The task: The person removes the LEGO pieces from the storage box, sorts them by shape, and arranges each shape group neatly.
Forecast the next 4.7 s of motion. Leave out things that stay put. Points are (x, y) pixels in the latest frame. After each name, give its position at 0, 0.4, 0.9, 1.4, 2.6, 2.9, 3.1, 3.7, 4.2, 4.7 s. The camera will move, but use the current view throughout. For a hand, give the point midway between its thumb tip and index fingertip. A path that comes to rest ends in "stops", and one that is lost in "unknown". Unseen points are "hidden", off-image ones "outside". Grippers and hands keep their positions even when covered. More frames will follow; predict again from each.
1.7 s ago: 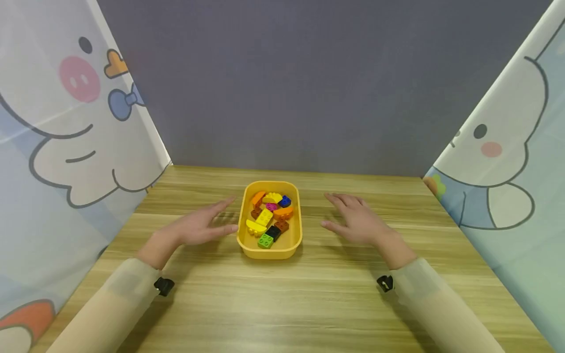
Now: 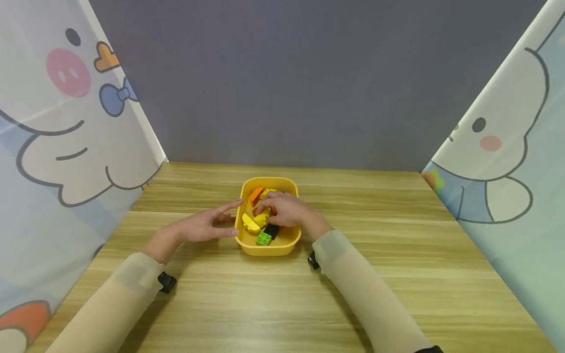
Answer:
yellow LEGO brick: (261, 218) (260, 213) (261, 196) (292, 183) (316, 202) stops
right hand: (259, 220) (258, 216) (257, 198) (290, 185) (316, 202) (314, 203) (314, 204) (314, 204) (313, 195) (287, 201)

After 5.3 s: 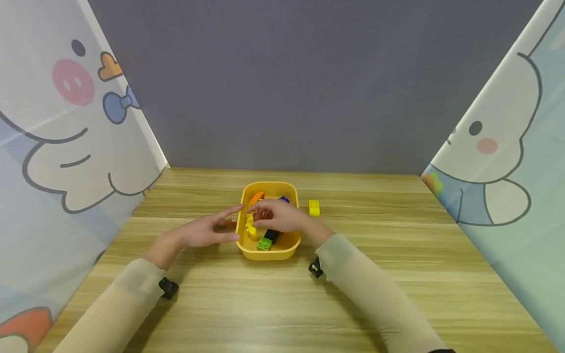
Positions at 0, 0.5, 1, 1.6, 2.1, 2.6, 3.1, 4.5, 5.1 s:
yellow LEGO brick: (251, 227) (251, 228) (255, 228) (257, 209) (300, 197) (334, 198) (334, 205) stops
right hand: (248, 222) (245, 232) (248, 233) (256, 213) (298, 199) (332, 200) (334, 206) (331, 205) (305, 195)

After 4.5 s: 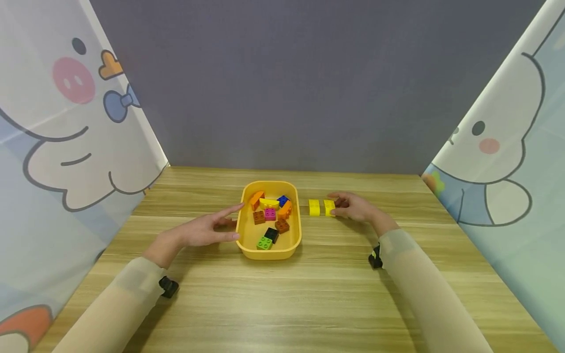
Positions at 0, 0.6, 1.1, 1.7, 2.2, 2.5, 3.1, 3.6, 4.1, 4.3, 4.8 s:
yellow LEGO brick: (269, 203) (269, 203) (269, 203) (269, 203) (269, 204) (268, 203) (266, 199) (275, 187) (314, 191) (332, 192) (349, 204)
right hand: (331, 204) (305, 195) (269, 197) (264, 201) (262, 206) (262, 204) (263, 202) (274, 190) (313, 194) (332, 194) (350, 205)

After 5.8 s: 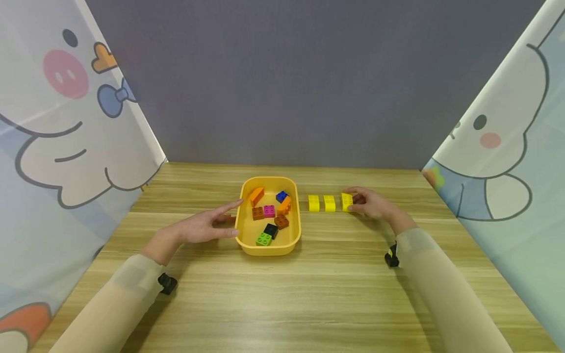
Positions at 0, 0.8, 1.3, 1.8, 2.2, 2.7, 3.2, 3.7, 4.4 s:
orange LEGO brick: (285, 206) (285, 206) (285, 206) (285, 206) (285, 206) (284, 206) (278, 207) (273, 196) (296, 194)
right hand: (347, 201) (348, 203) (349, 200) (323, 186) (284, 196) (279, 207) (275, 211) (273, 197) (293, 191)

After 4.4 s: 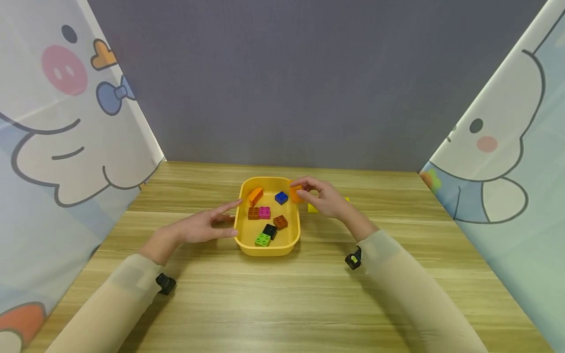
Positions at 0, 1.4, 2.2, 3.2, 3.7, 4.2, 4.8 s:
orange LEGO brick: (296, 194) (366, 205) (360, 206) stops
right hand: (293, 191) (368, 205) (363, 205) (363, 204) (359, 192) (306, 191) (252, 191)

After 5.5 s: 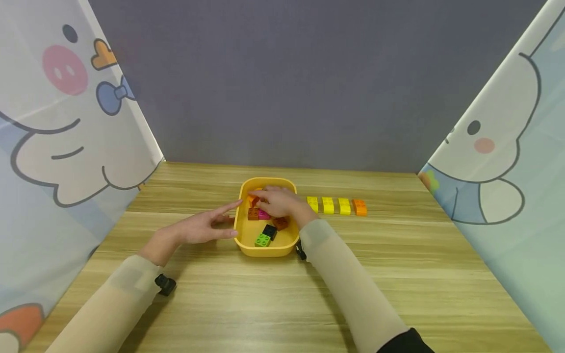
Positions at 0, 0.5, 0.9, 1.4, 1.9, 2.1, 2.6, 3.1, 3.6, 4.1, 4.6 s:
orange LEGO brick: (255, 200) (259, 199) (256, 194) (258, 192) (262, 184) (273, 181) (327, 186) (374, 196) (378, 206) stops
right hand: (249, 199) (255, 203) (257, 200) (254, 195) (259, 186) (271, 183) (329, 188) (377, 196) (383, 206) stops

